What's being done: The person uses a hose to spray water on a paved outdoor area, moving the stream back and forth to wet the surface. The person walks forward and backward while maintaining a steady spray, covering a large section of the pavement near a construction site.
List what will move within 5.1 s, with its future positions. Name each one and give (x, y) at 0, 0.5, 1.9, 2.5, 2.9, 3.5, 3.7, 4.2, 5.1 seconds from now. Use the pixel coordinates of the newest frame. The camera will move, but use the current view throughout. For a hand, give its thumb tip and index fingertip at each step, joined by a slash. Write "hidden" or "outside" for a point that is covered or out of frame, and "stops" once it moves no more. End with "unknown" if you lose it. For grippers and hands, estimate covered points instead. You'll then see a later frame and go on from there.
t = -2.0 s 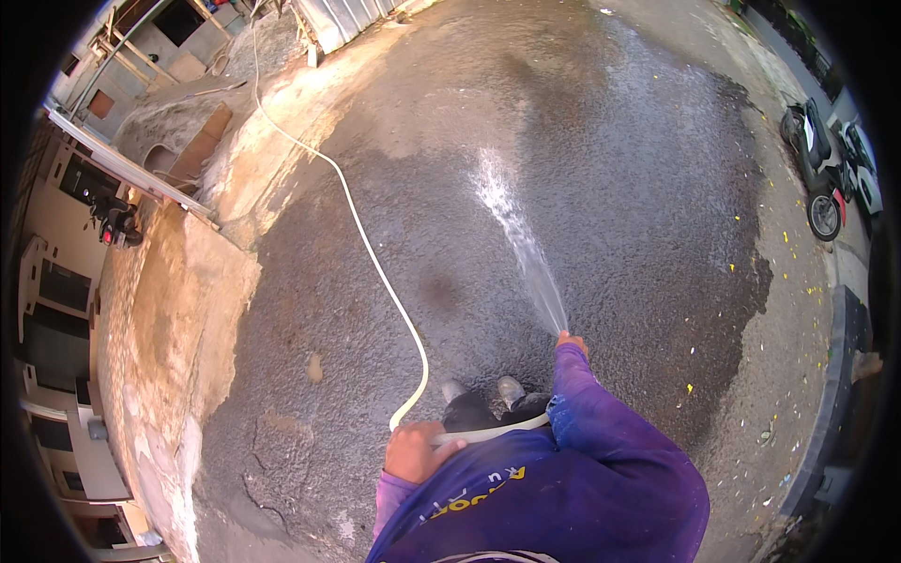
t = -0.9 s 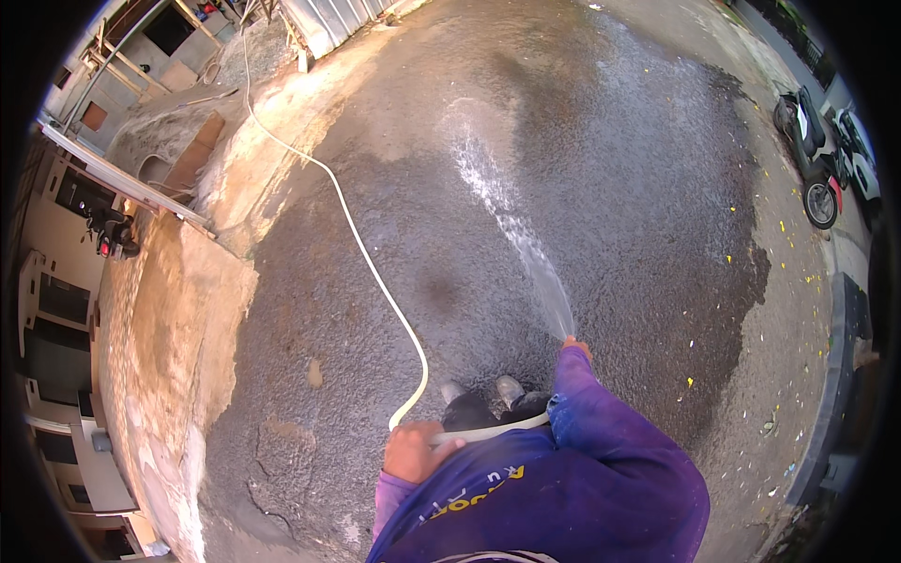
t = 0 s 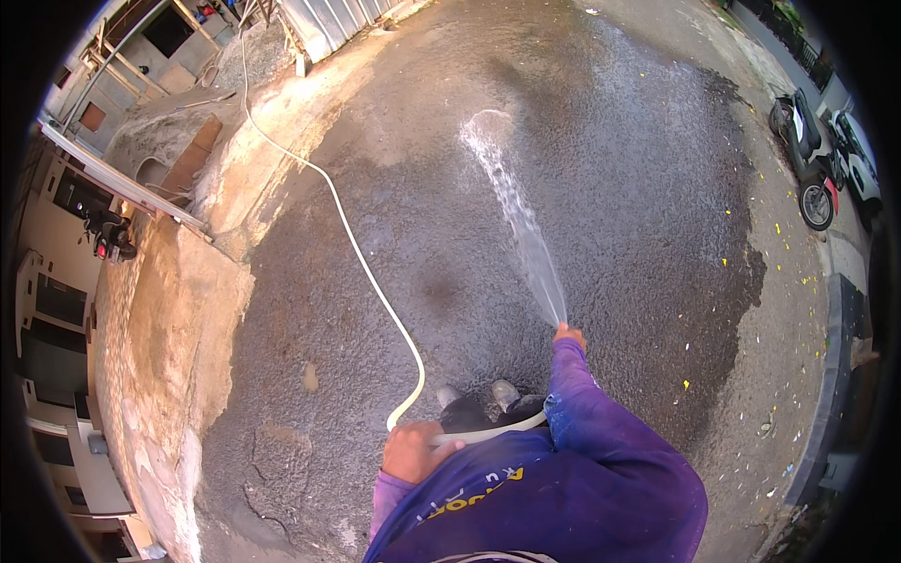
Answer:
long cream water hose: (486, 435) (487, 435) (491, 432) (492, 432) (492, 431) (492, 431) (493, 430) (492, 429) (472, 420)
left hand: (461, 445)/(440, 439) (462, 443)/(441, 437) (465, 441)/(443, 437) (465, 441)/(443, 437) (465, 443)/(443, 438) (464, 444)/(444, 439) (464, 443)/(444, 439) (463, 442)/(443, 437) (438, 428)/(419, 426)
right hand: (563, 322)/(565, 334) (566, 322)/(568, 334) (574, 315)/(573, 322) (575, 317)/(576, 326) (573, 314)/(573, 321) (565, 313)/(566, 324) (565, 311)/(566, 321) (556, 317)/(562, 327) (525, 305)/(534, 316)

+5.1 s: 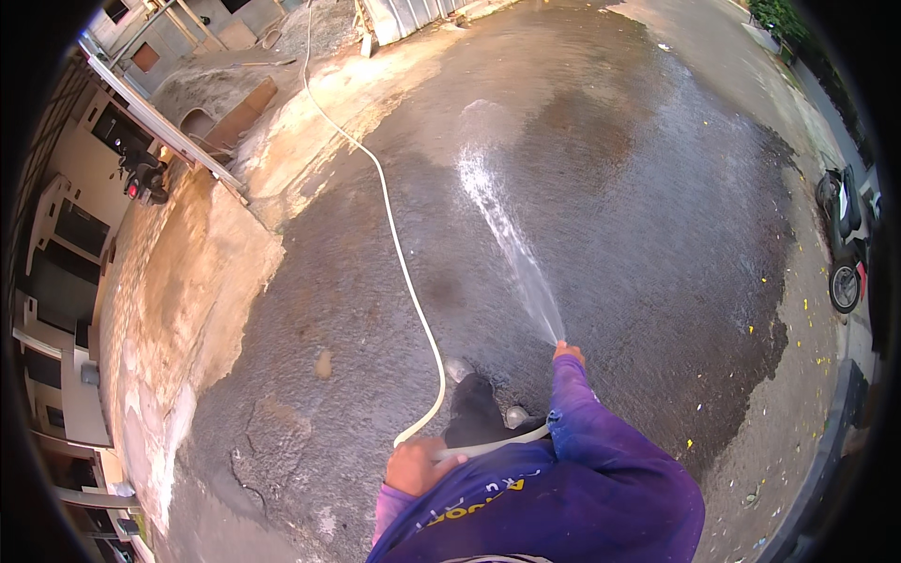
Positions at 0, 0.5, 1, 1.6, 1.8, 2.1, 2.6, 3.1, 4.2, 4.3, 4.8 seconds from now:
long cream water hose: (490, 448) (461, 397) (441, 364) (402, 302) (397, 289) (390, 282) (375, 318) (274, 311) (177, 373) (173, 378) (167, 348)
left hand: (463, 457)/(443, 451) (414, 387)/(399, 386) (382, 347)/(371, 351) (350, 265)/(341, 278) (348, 244)/(337, 257) (334, 247)/(324, 258) (308, 367)/(306, 384) (136, 320)/(138, 338) (72, 340)/(71, 341) (76, 339)/(74, 335) (98, 319)/(105, 325)
right hand: (561, 340)/(566, 351) (535, 312)/(545, 325) (514, 278)/(525, 292) (474, 240)/(487, 254) (469, 233)/(481, 248) (471, 221)/(476, 237) (470, 213)/(480, 228) (396, 230)/(402, 245) (381, 255)/(379, 262) (371, 256)/(369, 262) (297, 289)/(302, 291)

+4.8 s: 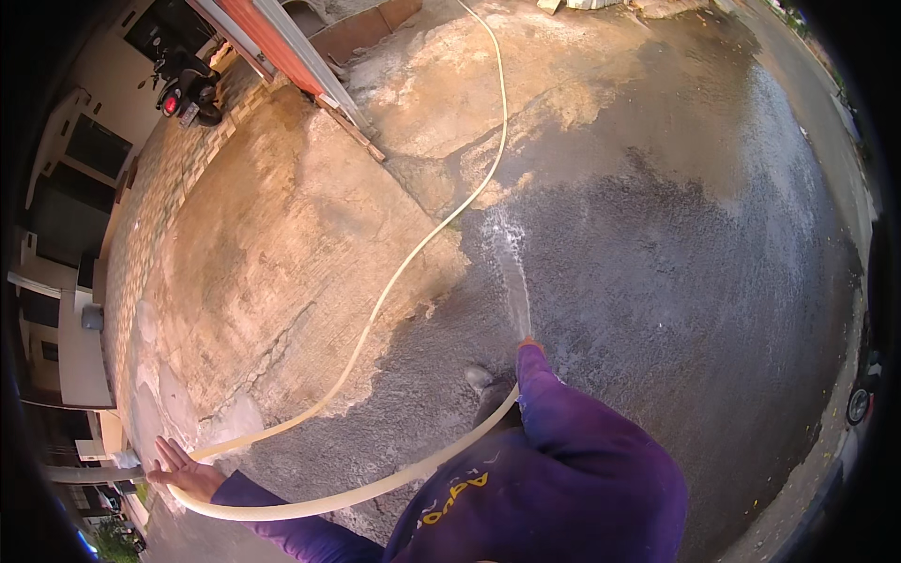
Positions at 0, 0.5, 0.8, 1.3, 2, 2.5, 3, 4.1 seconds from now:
long cream water hose: (345, 498) (233, 428) (182, 358) (178, 333) (181, 282) (179, 259) (176, 251) (216, 215)
left hand: (146, 478)/(154, 455) (72, 368)/(78, 346) (64, 303)/(69, 290) (105, 228)/(120, 221) (132, 194)/(140, 203) (142, 168)/(150, 174) (146, 162)/(155, 164) (193, 135)/(194, 144)
right hand: (522, 341)/(523, 341) (468, 304)/(466, 318) (426, 296)/(426, 306) (383, 281)/(384, 291) (356, 248)/(360, 252) (356, 229)/(351, 240) (352, 217)/(350, 227) (387, 174)/(387, 188)

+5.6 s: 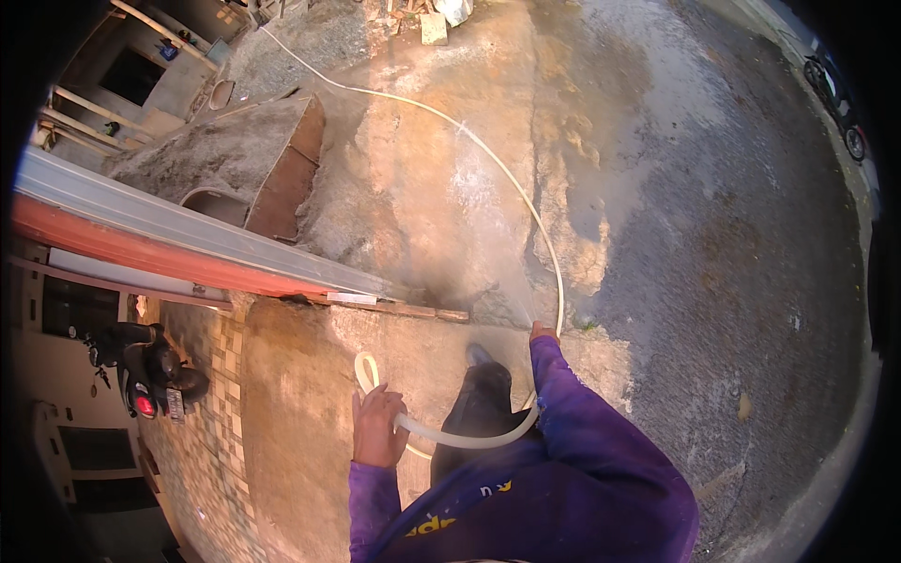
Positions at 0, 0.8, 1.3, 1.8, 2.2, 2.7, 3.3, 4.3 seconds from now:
left hand: (403, 422)/(403, 411) (394, 431)/(391, 417) (401, 431)/(399, 420) (408, 431)/(408, 422) (409, 433)/(409, 423) (413, 434)/(412, 425) (418, 431)/(418, 421) (420, 430)/(419, 421)
right hand: (535, 318)/(538, 334) (527, 300)/(528, 313) (538, 318)/(542, 334) (550, 313)/(551, 330) (555, 310)/(555, 326) (561, 315)/(563, 332) (568, 306)/(565, 315) (577, 299)/(572, 308)

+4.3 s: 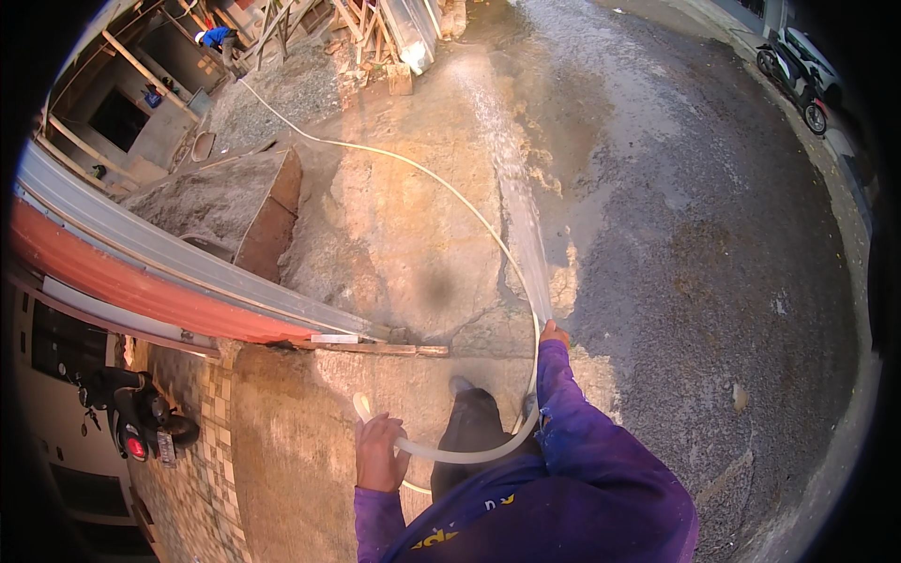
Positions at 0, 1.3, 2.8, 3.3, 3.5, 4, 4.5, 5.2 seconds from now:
long cream water hose: (469, 457) (476, 464) (480, 465) (462, 471) (463, 471) (488, 463) (445, 435) (437, 431)
left hand: (405, 447)/(403, 436) (416, 442)/(416, 433) (417, 444)/(413, 434) (409, 447)/(408, 435) (409, 445)/(411, 435) (427, 445)/(425, 432) (429, 443)/(428, 426) (427, 442)/(425, 423)
right hand: (549, 317)/(546, 328) (557, 357)/(562, 373) (541, 377)/(545, 386) (544, 387)/(545, 392) (546, 386)/(549, 391) (552, 373)/(560, 386) (549, 360)/(556, 373) (539, 359)/(545, 371)

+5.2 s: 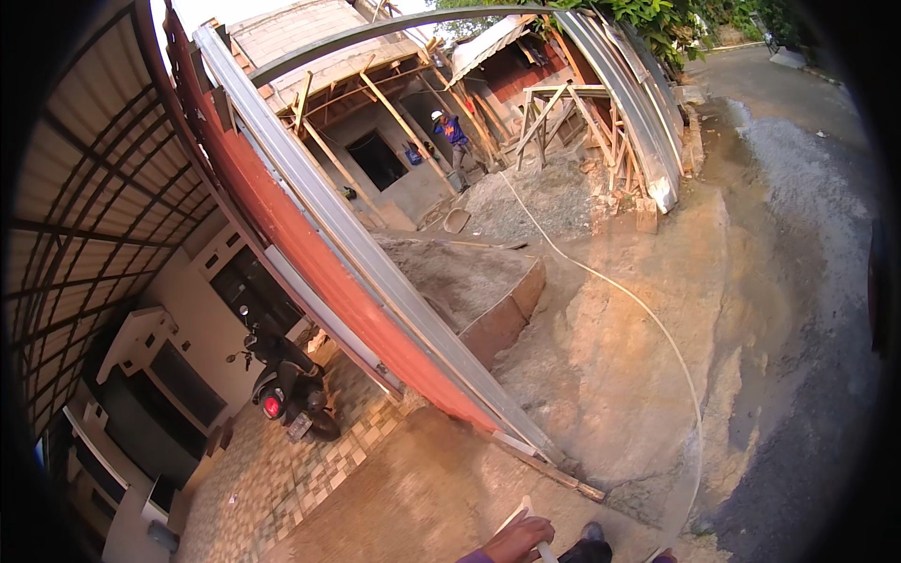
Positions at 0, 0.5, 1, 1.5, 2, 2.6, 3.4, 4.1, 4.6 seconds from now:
long cream water hose: (548, 555) outside outside outside outside outside outside outside outside
right hand: (673, 534)/(671, 547) (658, 550)/outside (667, 540)/(661, 557) (672, 529)/(665, 545) (676, 525)/(667, 536) outside outside outside outside

